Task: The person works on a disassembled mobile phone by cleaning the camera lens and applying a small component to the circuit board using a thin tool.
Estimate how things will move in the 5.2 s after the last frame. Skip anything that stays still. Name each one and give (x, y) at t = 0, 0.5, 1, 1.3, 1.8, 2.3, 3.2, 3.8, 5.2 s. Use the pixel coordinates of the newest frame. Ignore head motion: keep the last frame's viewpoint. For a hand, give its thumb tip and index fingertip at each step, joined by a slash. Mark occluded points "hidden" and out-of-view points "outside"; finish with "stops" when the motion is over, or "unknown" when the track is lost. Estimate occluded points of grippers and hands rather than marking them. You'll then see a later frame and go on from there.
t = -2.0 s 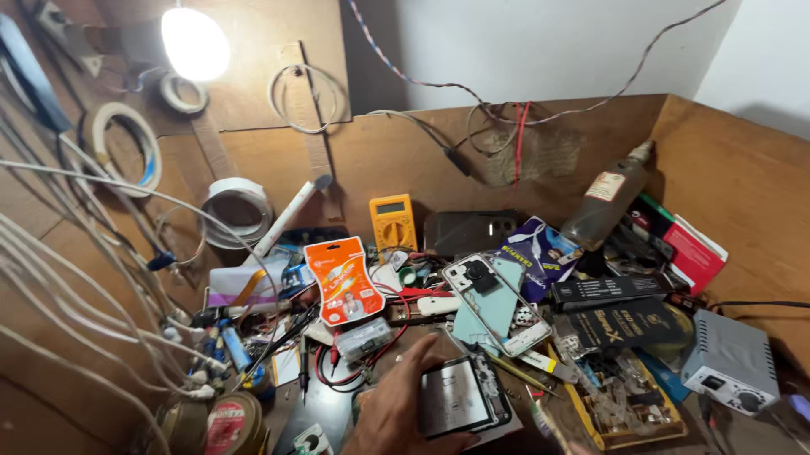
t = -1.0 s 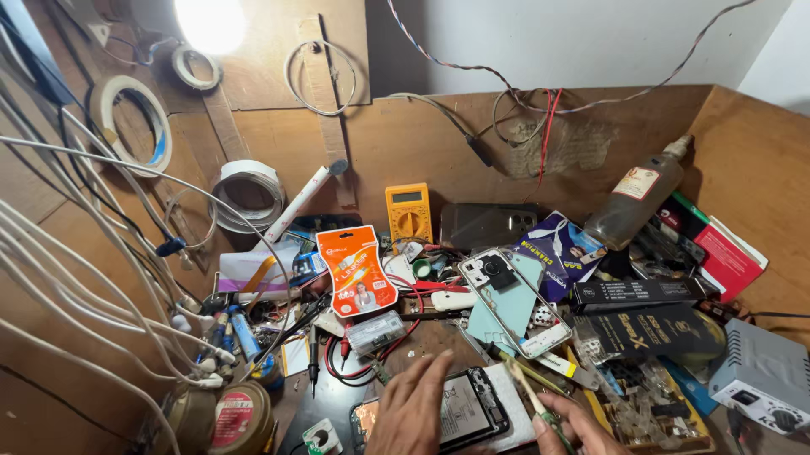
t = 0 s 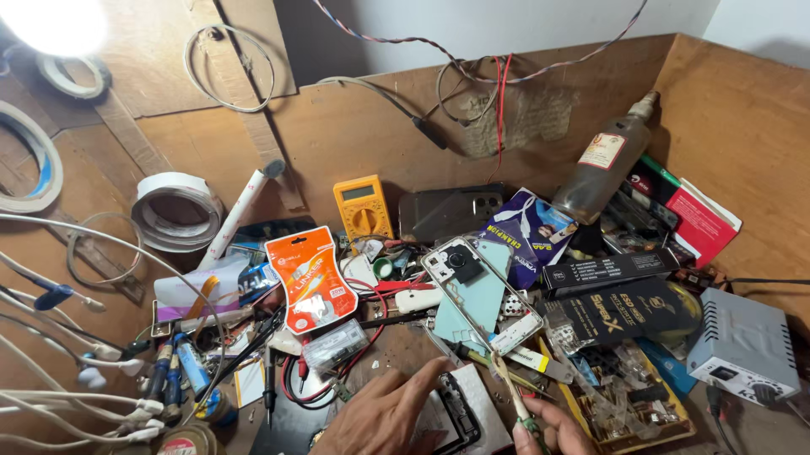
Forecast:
disassembled phone with exposed battery: (424, 420) (421, 422) (410, 425) (411, 429) (405, 433) (410, 429) (416, 438) (368, 341) (363, 312)
green and white toothbrush: (521, 411) (512, 418) (516, 414) (519, 412) (473, 392) (443, 423) (496, 380) (467, 375) (420, 344)
left hand: (436, 438)/(433, 361) (437, 441)/(428, 359) (436, 429)/(397, 351) outside/(392, 362) (420, 432)/(387, 374) (394, 412)/(385, 369) (403, 434)/(415, 363) (303, 347)/(362, 306) (325, 298)/(378, 279)
right hand: (519, 422)/(534, 405) (507, 427)/(520, 405) (517, 421)/(531, 403) (513, 418)/(525, 402) (458, 395)/(458, 396) (442, 422)/(449, 403) (489, 393)/(477, 401) (442, 359)/(436, 349) (432, 351)/(379, 318)

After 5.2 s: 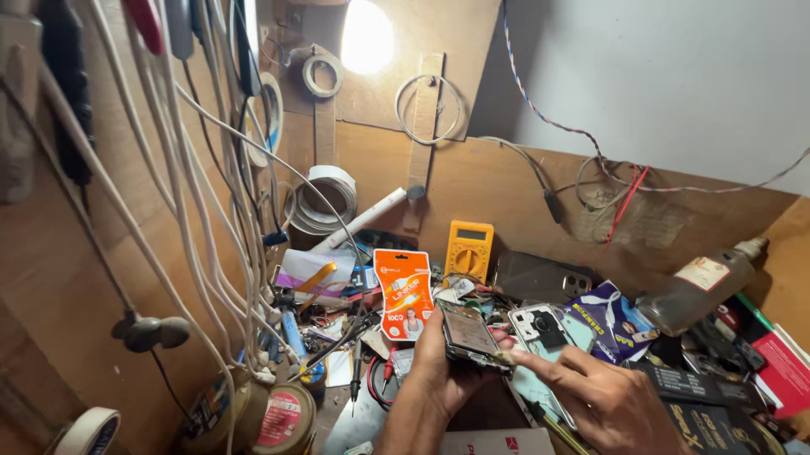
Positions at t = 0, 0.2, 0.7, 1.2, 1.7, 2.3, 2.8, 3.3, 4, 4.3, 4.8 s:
green and white toothbrush: (547, 375) (541, 368) (543, 367) (542, 357) (535, 367) (543, 364) (540, 373) (562, 374) (556, 379) (552, 376) (552, 358)
left hand: (439, 310)/(489, 310) (442, 311)/(486, 308) (439, 313)/(486, 310) (442, 317)/(482, 309) (440, 312)/(490, 311) (443, 317)/(491, 315) (447, 317)/(488, 318) (447, 316)/(491, 317) (441, 317)/(493, 323) (443, 316)/(496, 322) (452, 322)/(491, 318)
right hand: (553, 385)/(517, 341) (541, 386)/(514, 341) (543, 380)/(517, 340) (541, 380)/(519, 340) (540, 381)/(512, 343) (547, 380)/(522, 343) (544, 387)/(517, 349) (553, 388)/(528, 346) (553, 394)/(525, 351) (550, 396)/(520, 351) (553, 375)/(537, 337)

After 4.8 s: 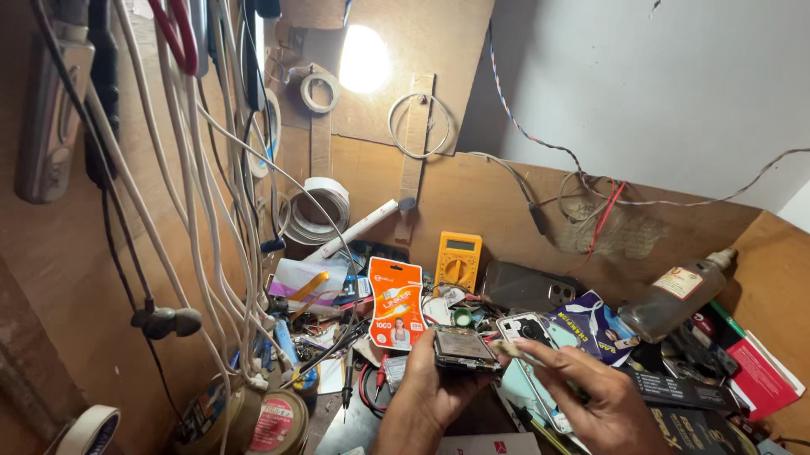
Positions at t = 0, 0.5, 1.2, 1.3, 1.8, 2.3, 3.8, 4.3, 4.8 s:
green and white toothbrush: (537, 361) (536, 369) (539, 372) (531, 376) (542, 380) (539, 366) (534, 368) (548, 380) (545, 373)
right hand: (538, 378)/(522, 341) (537, 387)/(510, 347) (534, 390)/(513, 352) (533, 394)/(506, 356) (536, 394)/(510, 357) (549, 389)/(526, 349) (541, 387)/(514, 349) (542, 394)/(519, 354) (541, 388)/(520, 353)

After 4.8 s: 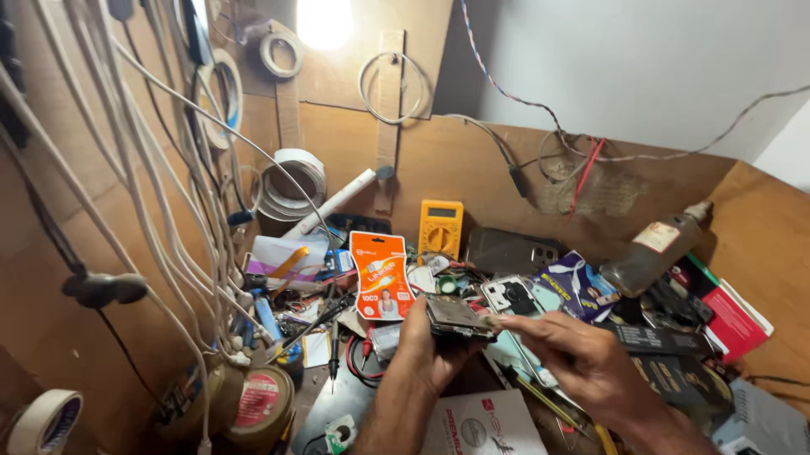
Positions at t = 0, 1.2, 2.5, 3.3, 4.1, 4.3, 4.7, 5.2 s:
disassembled phone with exposed battery: (457, 316) (456, 318) (456, 320) (455, 316) (453, 317) (454, 310) (459, 317) (468, 386)
green and white toothbrush: (529, 334) (523, 344) (519, 345) (521, 341) (566, 331) (579, 337) (581, 343) (591, 355)
left hand: (432, 293)/(468, 288) (436, 288)/(476, 292) (441, 290)/(475, 289) (437, 293)/(472, 292) (420, 294)/(472, 300) (417, 278)/(473, 293) (422, 276)/(471, 284) (421, 377)/(462, 347)
right hand: (526, 348)/(504, 316) (530, 363)/(502, 329) (518, 360)/(493, 325) (519, 362)/(492, 324) (554, 336)/(555, 305) (566, 332)/(573, 324) (568, 335)/(577, 312) (470, 438)/(485, 364)

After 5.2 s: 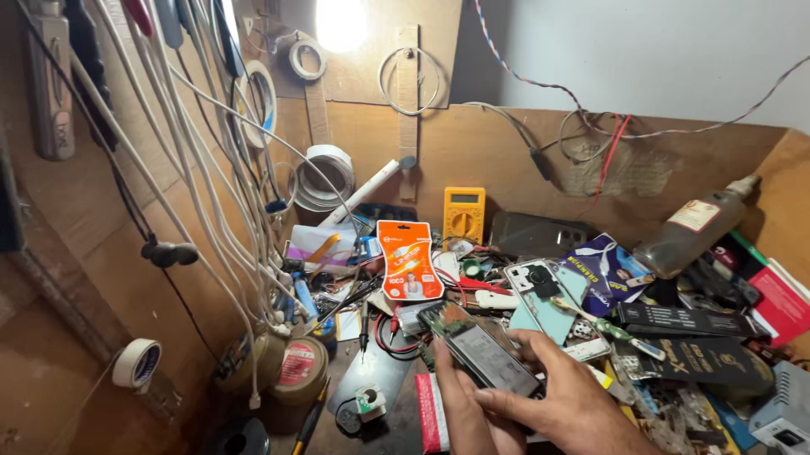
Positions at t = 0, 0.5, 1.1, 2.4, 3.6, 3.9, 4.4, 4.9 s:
disassembled phone with exposed battery: (481, 354) (487, 395) (476, 403) (462, 388) stops
small clear plastic parts bag: (411, 318) (411, 318) (411, 318) (478, 306) (475, 320) (468, 323) (472, 301) (435, 278)
small replacement circuit board: hidden hidden hidden (483, 309) (482, 317) (475, 318) (425, 335) (472, 358)
left hand: (437, 346)/(476, 321) (430, 421)/(377, 382) (477, 446)/(455, 368) (456, 290)/(458, 305) (461, 316)/(463, 310) (464, 324)/(458, 317) (408, 310)/(408, 300) (457, 343)/(455, 320)
right hand: (482, 398)/(499, 336) (517, 448)/(509, 354) (508, 441)/(484, 350) (490, 306)/(483, 302) (495, 308)/(479, 317) (493, 308)/(480, 320) (498, 286)/(494, 300) (492, 344)/(480, 348)

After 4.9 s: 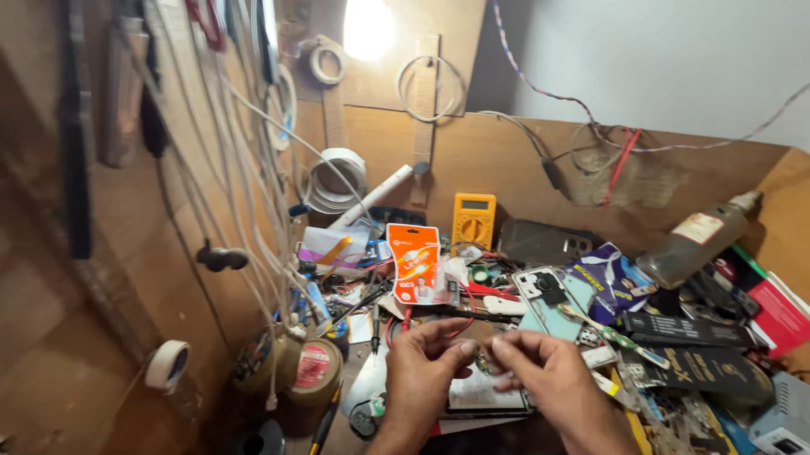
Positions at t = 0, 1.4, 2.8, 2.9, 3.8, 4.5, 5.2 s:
disassembled phone with exposed battery: (471, 392) (487, 385) stops
small replacement circuit board: (482, 360) (529, 354) (504, 359) stops
left hand: (469, 345)/(466, 322) (503, 422)/(468, 342) stops
right hand: (502, 347)/(489, 350) (536, 360)/(539, 367) (515, 365)/(519, 359) (517, 365)/(521, 353) (526, 363)/(522, 346) (518, 376)/(516, 347) (516, 382)/(513, 352)

